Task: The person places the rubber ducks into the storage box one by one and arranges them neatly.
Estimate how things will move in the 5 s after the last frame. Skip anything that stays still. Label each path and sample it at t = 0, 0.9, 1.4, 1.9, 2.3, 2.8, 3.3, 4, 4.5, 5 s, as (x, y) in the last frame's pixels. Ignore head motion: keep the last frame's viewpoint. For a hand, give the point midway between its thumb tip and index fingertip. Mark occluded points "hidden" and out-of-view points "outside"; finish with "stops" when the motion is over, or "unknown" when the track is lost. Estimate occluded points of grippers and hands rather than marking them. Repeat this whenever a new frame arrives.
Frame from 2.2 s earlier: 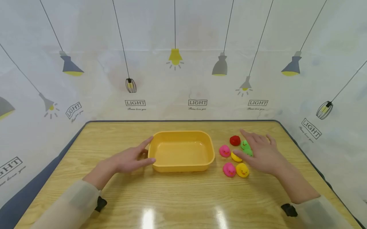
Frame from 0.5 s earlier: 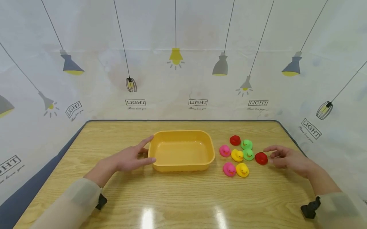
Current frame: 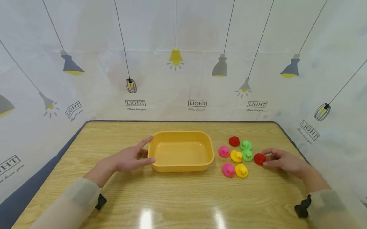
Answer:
red rubber duck: (260, 159) (259, 159) (261, 156) (245, 142) (214, 137) (188, 137) (170, 138) (163, 147) stops
right hand: (257, 157) (256, 157) (258, 154) (244, 142) (214, 138) (189, 136) (171, 138) (165, 146) stops

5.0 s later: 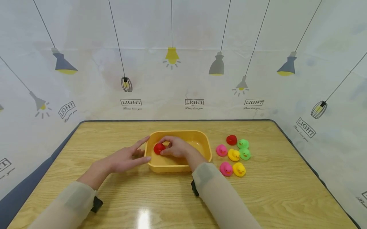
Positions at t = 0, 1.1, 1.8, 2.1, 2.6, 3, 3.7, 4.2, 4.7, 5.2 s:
right hand: (161, 147) (161, 148) (161, 147) (161, 147) (162, 147) (163, 143) (198, 128) (231, 139) (241, 149) (242, 162)

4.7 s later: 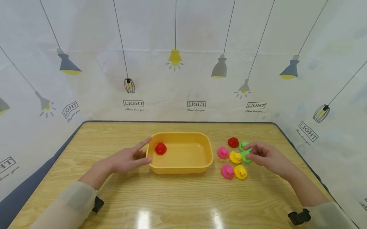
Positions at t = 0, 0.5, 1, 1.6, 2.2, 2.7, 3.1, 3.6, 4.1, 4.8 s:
yellow rubber duck: (240, 172) (240, 172) (240, 172) (240, 172) (241, 169) (231, 153) (213, 146) (193, 142) (180, 144) (172, 146)
right hand: (243, 151) (243, 164) (240, 168) (239, 170) (240, 166) (230, 153) (213, 146) (194, 142) (181, 143) (173, 144)

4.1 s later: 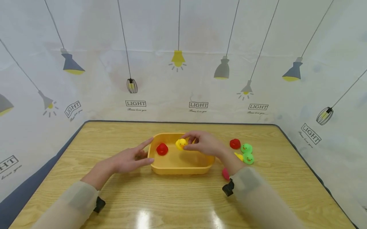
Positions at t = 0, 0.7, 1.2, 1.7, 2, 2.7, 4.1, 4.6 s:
yellow rubber duck: (182, 144) (173, 146) stops
right hand: (183, 143) (175, 145) (176, 149) (176, 149) (175, 149) (175, 148) (175, 148) (176, 143)

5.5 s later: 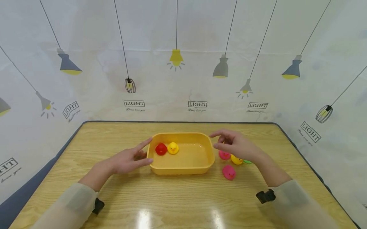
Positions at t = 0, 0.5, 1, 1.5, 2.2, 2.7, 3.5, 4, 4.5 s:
pink rubber duck: (229, 172) (229, 172) (229, 172) (229, 172) (229, 173) (229, 172) (227, 154) (215, 142) (198, 140)
right hand: (211, 141) (237, 150) (235, 166) (231, 170) (227, 171) (227, 170) (226, 153) (214, 142) (198, 139)

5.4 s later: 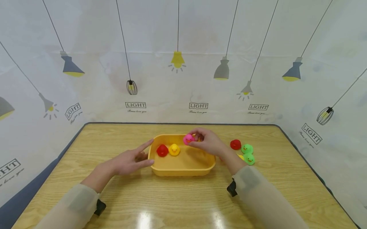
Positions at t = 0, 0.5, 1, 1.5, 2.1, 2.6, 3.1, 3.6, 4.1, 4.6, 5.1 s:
pink rubber duck: (189, 139) (187, 141) (185, 145) (186, 149) stops
right hand: (189, 139) (187, 140) (186, 145) (186, 148) (186, 149) (186, 148) (186, 148) (186, 144) (197, 135) (226, 143) (251, 155)

